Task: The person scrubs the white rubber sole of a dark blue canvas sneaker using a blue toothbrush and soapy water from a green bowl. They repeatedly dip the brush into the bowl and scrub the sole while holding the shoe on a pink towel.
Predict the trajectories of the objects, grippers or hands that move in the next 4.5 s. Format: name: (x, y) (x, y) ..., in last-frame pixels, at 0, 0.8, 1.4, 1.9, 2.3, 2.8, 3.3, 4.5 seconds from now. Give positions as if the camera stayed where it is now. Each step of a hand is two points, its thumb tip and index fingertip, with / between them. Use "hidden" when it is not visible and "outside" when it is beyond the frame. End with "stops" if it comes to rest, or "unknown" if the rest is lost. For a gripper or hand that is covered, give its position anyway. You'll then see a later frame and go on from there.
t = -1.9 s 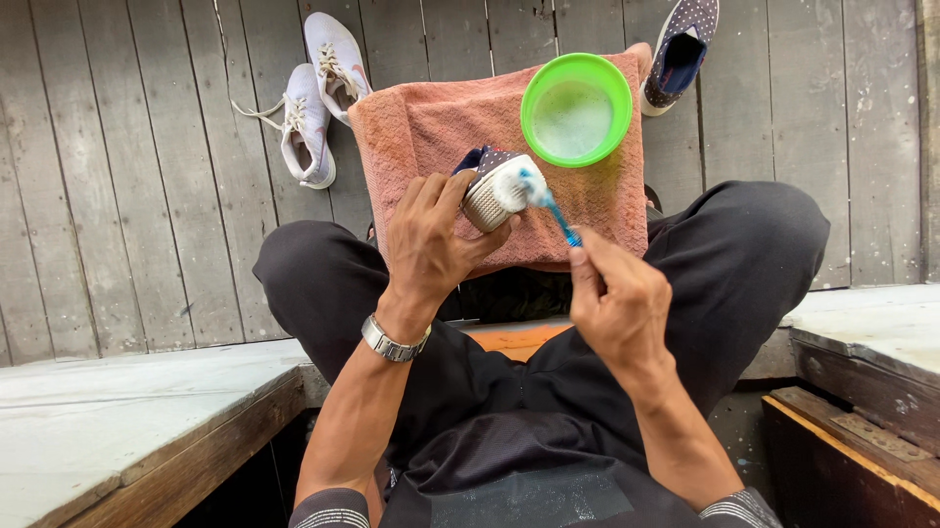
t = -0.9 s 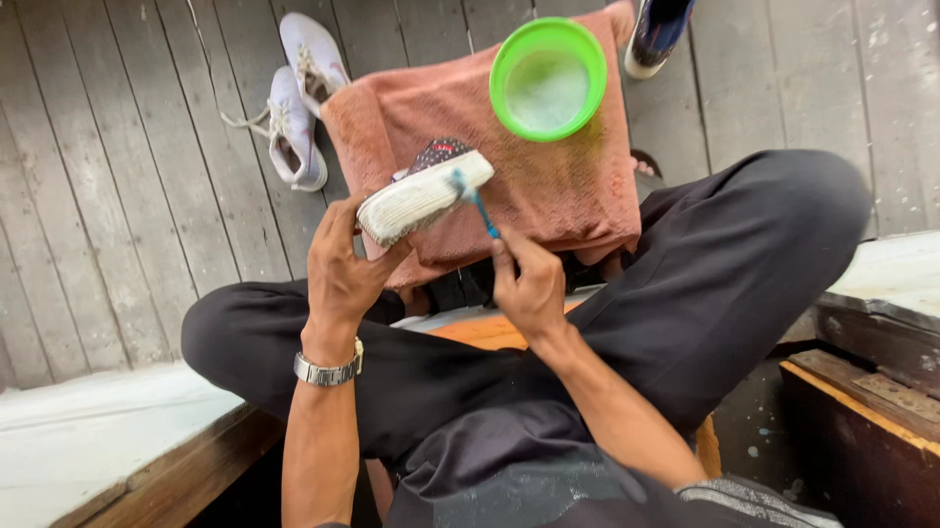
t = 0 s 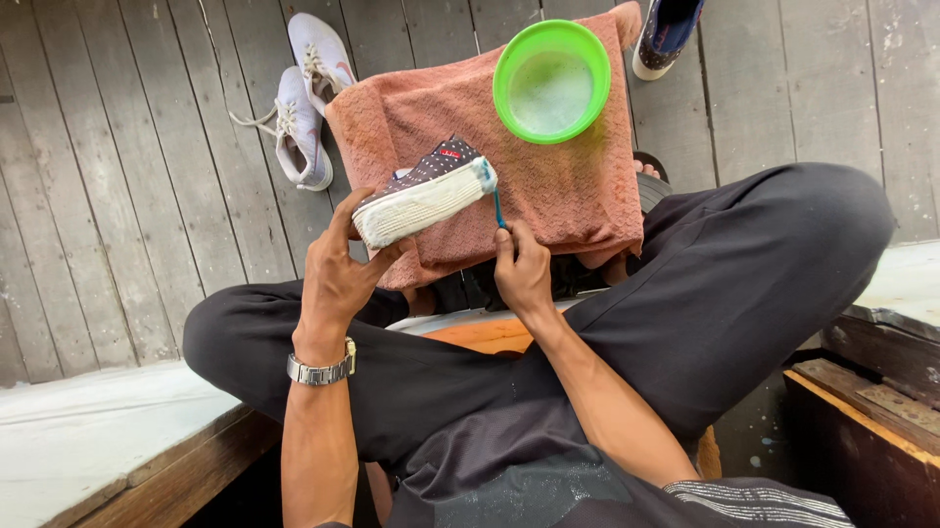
blue toothbrush: (496, 201) (504, 201) (504, 196) (495, 200) (509, 224) (504, 201) stops
left hand: (414, 242)/(372, 186) (404, 241)/(359, 183) (401, 238)/(354, 182) (394, 236)/(350, 185) (392, 234)/(352, 188) (392, 237)/(353, 191) (390, 238)/(350, 193) (398, 236)/(353, 192)
right hand: (506, 234)/(497, 238) (509, 228)/(501, 233) (513, 225)/(503, 234) (502, 225)/(482, 236) (521, 254)/(504, 263) (516, 228)/(503, 234) (507, 228)/(496, 237) (513, 224)/(503, 233)

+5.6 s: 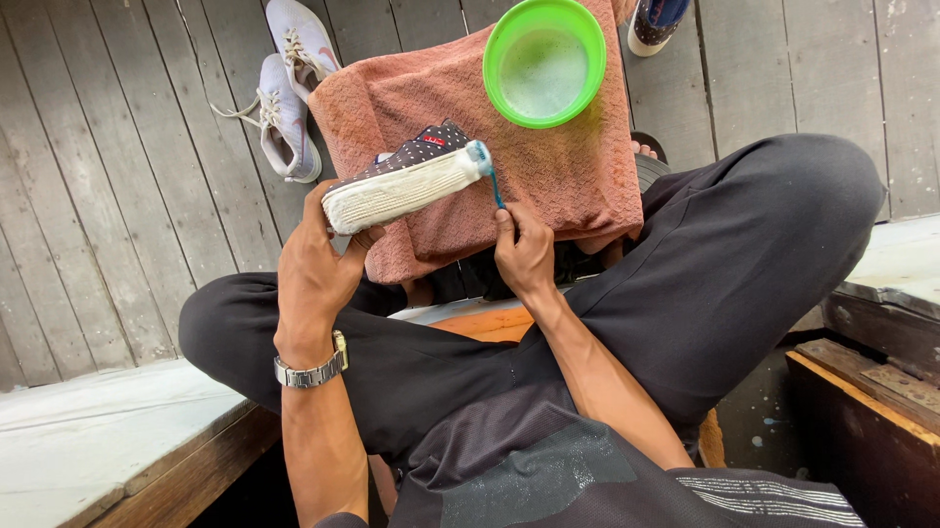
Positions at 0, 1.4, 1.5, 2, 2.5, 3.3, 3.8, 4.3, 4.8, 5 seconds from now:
blue toothbrush: (493, 183) (487, 184) (497, 182) (485, 188) (494, 185) (490, 186) (484, 199) (482, 201) (494, 190) (478, 198)
left hand: (386, 227)/(338, 183) (385, 228)/(335, 184) (386, 227)/(337, 183) (386, 228)/(336, 185) (391, 228)/(339, 186) (406, 230)/(350, 179) (412, 229)/(357, 180) (411, 228)/(363, 183) stops
right hand: (504, 211)/(494, 220) (499, 215)/(491, 220) (508, 211)/(499, 216) (496, 219)/(488, 225) (503, 217)/(494, 220) (501, 214)/(490, 219) (501, 232)/(489, 230) (498, 233)/(482, 229) (507, 223)/(493, 222) (495, 232)/(480, 229)

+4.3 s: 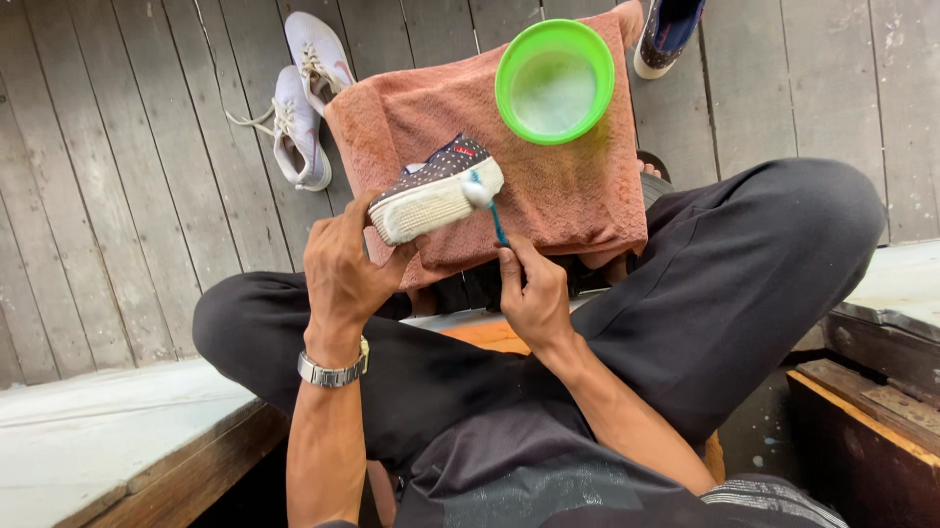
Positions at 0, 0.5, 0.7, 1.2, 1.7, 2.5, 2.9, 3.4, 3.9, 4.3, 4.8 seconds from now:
dark blue polka-dot sneaker: (436, 189) (437, 188) (437, 188) (432, 194) (437, 196) (426, 201) (425, 201) (429, 197) (426, 194) (424, 197) (404, 201)
blue toothbrush: (493, 214) (506, 204) (491, 211) (494, 216) (504, 212) (512, 215) (509, 211) (511, 207) (505, 212) (493, 206) (473, 213)
left hand: (425, 238)/(381, 193) (428, 237)/(380, 194) (428, 236)/(380, 195) (427, 238)/(384, 201) (445, 241)/(402, 204) (451, 234)/(403, 206) (455, 234)/(405, 206) (458, 233)/(407, 201) (459, 231)/(404, 199) (437, 232)/(388, 198) (411, 236)/(362, 212)
right hand: (509, 245)/(492, 241) (517, 236)/(503, 235) (506, 245)/(491, 241) (514, 251)/(497, 243) (521, 247)/(505, 237) (527, 251)/(523, 232) (524, 249)/(521, 230) (525, 239)/(520, 223) (519, 246)/(515, 230) (509, 239)/(496, 228) (489, 245)/(476, 230)

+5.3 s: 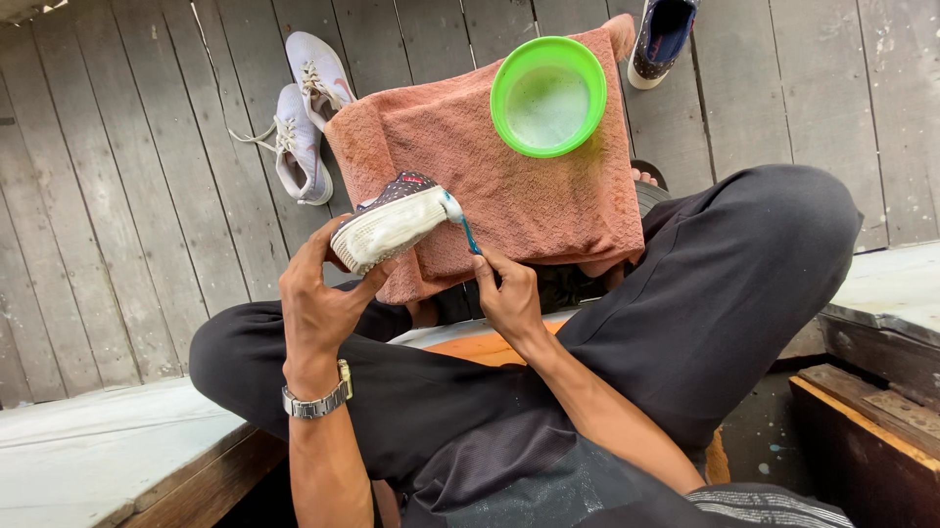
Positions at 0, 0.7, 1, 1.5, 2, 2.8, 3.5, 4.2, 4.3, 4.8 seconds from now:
blue toothbrush: (466, 227) (479, 217) (483, 219) (479, 217) (474, 221) (486, 210) (483, 218) (486, 217) (478, 222) (480, 224)
right hand: (478, 254)/(467, 242) (491, 248)/(483, 235) (494, 250)/(486, 237) (488, 248)/(480, 237) (480, 250)/(473, 237) (500, 248)/(488, 223) (495, 258)/(474, 247) stops

